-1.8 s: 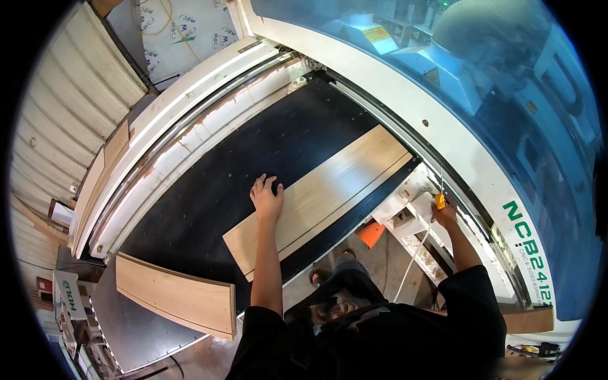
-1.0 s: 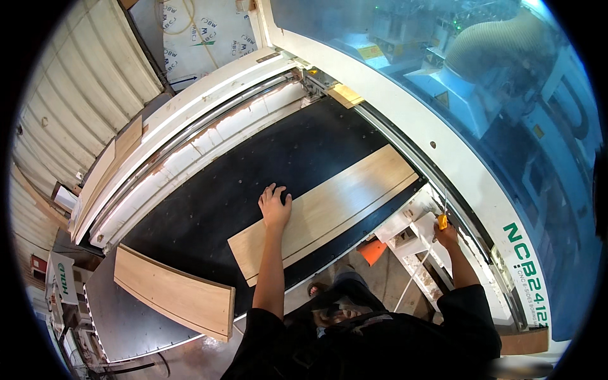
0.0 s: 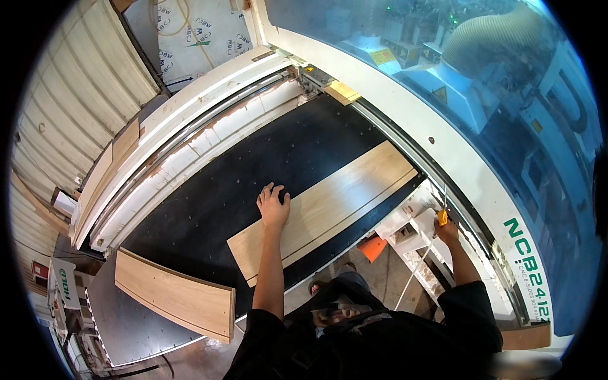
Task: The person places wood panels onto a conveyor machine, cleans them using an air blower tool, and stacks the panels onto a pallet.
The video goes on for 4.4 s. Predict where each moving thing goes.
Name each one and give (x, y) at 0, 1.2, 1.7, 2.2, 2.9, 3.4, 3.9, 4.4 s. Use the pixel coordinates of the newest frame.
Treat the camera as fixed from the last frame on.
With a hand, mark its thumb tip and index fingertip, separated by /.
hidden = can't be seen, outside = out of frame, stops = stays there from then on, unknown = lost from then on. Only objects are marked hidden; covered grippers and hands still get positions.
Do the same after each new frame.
orange air blower gun: (443, 218) (443, 217) (443, 219) (451, 219) (403, 180) (386, 197) (399, 205) hidden
grooved light wood panel: (341, 92) (341, 92) (341, 92) (341, 92) (289, 119) (295, 133) (288, 158) (280, 161)
left hand: (287, 196)/(281, 187) (287, 195)/(282, 187) (288, 196)/(282, 187) (286, 200)/(280, 191) (282, 132)/(272, 121) (283, 146)/(270, 135) (264, 173)/(253, 160) (239, 208)/(226, 199)
right hand: (434, 222)/(441, 220) (435, 222)/(443, 220) (434, 223)/(442, 222) (442, 215)/(439, 217) (393, 179)/(397, 192) (374, 200)/(381, 208) (389, 208)/(392, 212) (447, 217)/(454, 213)

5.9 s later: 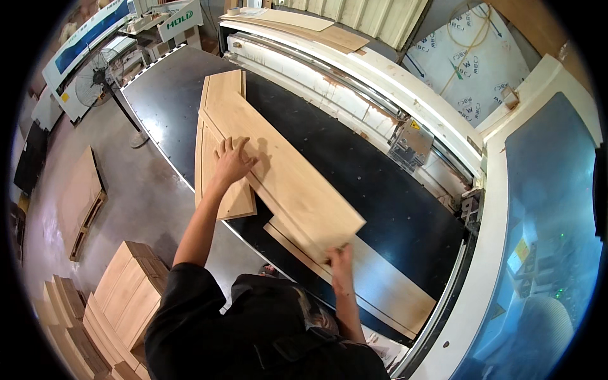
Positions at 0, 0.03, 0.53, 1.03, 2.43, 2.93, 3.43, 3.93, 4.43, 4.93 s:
grooved light wood panel: (369, 280) (369, 280) (349, 266) (390, 238) (433, 205) (415, 205) (418, 198) (425, 195) (431, 201) (448, 220)
grooved light wood panel: (280, 173) (270, 173) (224, 144) stops
left hand: (256, 159)/(246, 138) (254, 161)/(244, 141) (227, 154)/(220, 138) (304, 187)/(309, 161) (373, 184)/(371, 159) (382, 181)/(378, 158) (381, 188)/(378, 163) (380, 189)/(376, 164) (380, 189)/(374, 163) (322, 252)/(327, 232)
right hand: (331, 247)/(334, 239) (322, 251)/(323, 244) (339, 299)/(353, 286) (386, 260)/(397, 247) (429, 229)/(450, 237) (434, 231)/(454, 237) (435, 233)/(454, 237) (432, 232)/(452, 237) (440, 232)/(453, 241) (447, 237)/(453, 242)

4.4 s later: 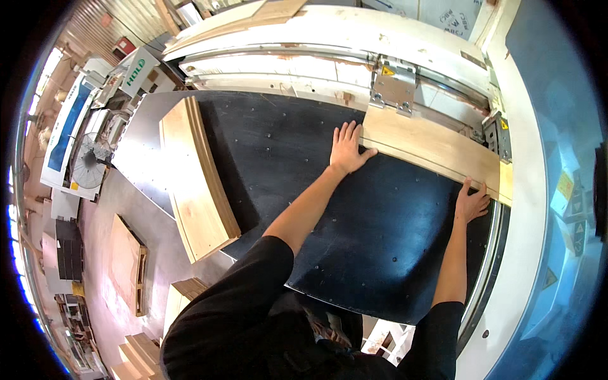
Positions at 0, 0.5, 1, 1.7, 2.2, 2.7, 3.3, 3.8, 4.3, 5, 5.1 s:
grooved light wood panel: (437, 150) (469, 165) (457, 168) (457, 168) (457, 168) (457, 168) (457, 168) (457, 168) (457, 168) hidden hidden
stack of grooved wood panels: (197, 181) (197, 181) (188, 187) (225, 168) (226, 181) (213, 178) (231, 175) (239, 178) (222, 185) (175, 207) (171, 210)
left hand: (375, 154)/(357, 127) (323, 253)/(322, 229) (202, 241)/(191, 234) (256, 244)/(244, 230) (188, 164)/(189, 162) (187, 117)/(184, 112) (199, 119)/(202, 122) (199, 120)/(202, 115) (177, 139)/(181, 144) (134, 224)/(141, 228) (132, 233)/(143, 234)
right hand: (466, 179)/(485, 184) (476, 183)/(485, 186) (323, 205)/(325, 192) (277, 208)/(280, 209) (319, 248)/(330, 241) (296, 257)/(307, 251) (313, 253)/(319, 248) (321, 249)/(330, 243) (319, 236)/(325, 233) (244, 153)/(254, 155) (228, 148)/(238, 149)

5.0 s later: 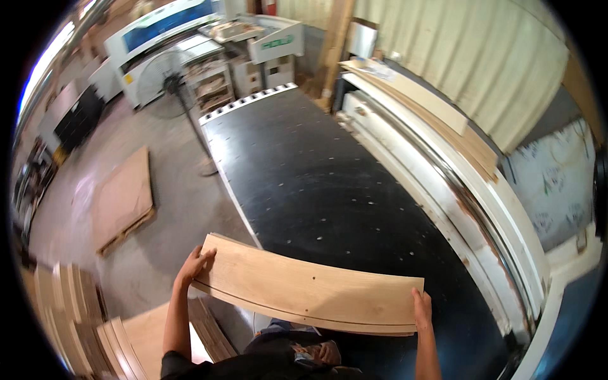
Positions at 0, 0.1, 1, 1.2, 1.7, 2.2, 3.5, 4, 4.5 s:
stack of grooved wood panels: (310, 292) (299, 290) (228, 266) (212, 242) (173, 218) (124, 238) (65, 281) (68, 278) (80, 285)
left hand: (213, 250)/(212, 251) (200, 256)/(210, 260) (181, 248)/(198, 254) (174, 231)/(190, 239) (142, 241)/(156, 246) (105, 290)/(116, 294) (78, 330)/(88, 335) (73, 317)/(80, 319) (84, 313)/(90, 310)
right hand: (415, 290)/(412, 289) (407, 276)/(404, 276) unknown

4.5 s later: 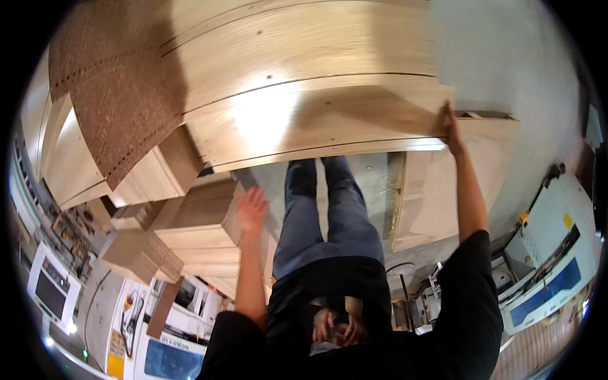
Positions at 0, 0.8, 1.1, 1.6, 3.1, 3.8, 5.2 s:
stack of grooved wood panels: (323, 122) (296, 133) (297, 131) (300, 129) (277, 133) (279, 121) hidden
left hand: (233, 193)/(251, 185) (217, 163)/(226, 148) (214, 162)/(224, 147) (243, 155)/(257, 145) (232, 160)/(251, 151) (319, 230)/(309, 214) (336, 292)/(336, 287)
right hand: (450, 106)/(443, 102) (448, 99)/(422, 100) (445, 94)/(419, 96) (437, 142)/(417, 134) (440, 99)/(431, 98) (419, 102)/(418, 97) (279, 234)/(282, 228)

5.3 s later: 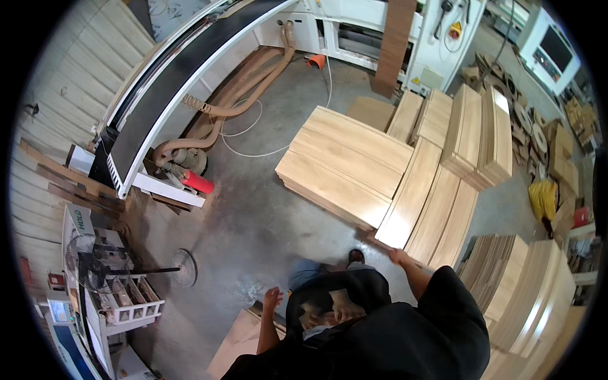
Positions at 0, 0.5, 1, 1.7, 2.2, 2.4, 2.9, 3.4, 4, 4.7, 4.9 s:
left hand: (275, 289)/(277, 288) (246, 265)/(249, 266) (204, 210)/(207, 212) (210, 150)/(213, 156) (266, 77)/(268, 81) (277, 74)/(278, 77) (291, 74)/(290, 79) (335, 57)/(333, 60) (359, 43)/(360, 46) (373, 49)/(372, 53) (373, 54)/(372, 58)
right hand: (384, 254)/(384, 256) (318, 192)/(319, 193) (293, 200)/(295, 204) (272, 115)/(273, 121) (287, 135)/(284, 139) (284, 136)/(282, 140) (354, 99)/(352, 102) (343, 108)/(341, 110) (342, 94)/(339, 96) (344, 71)/(343, 75) (328, 72)/(326, 75)

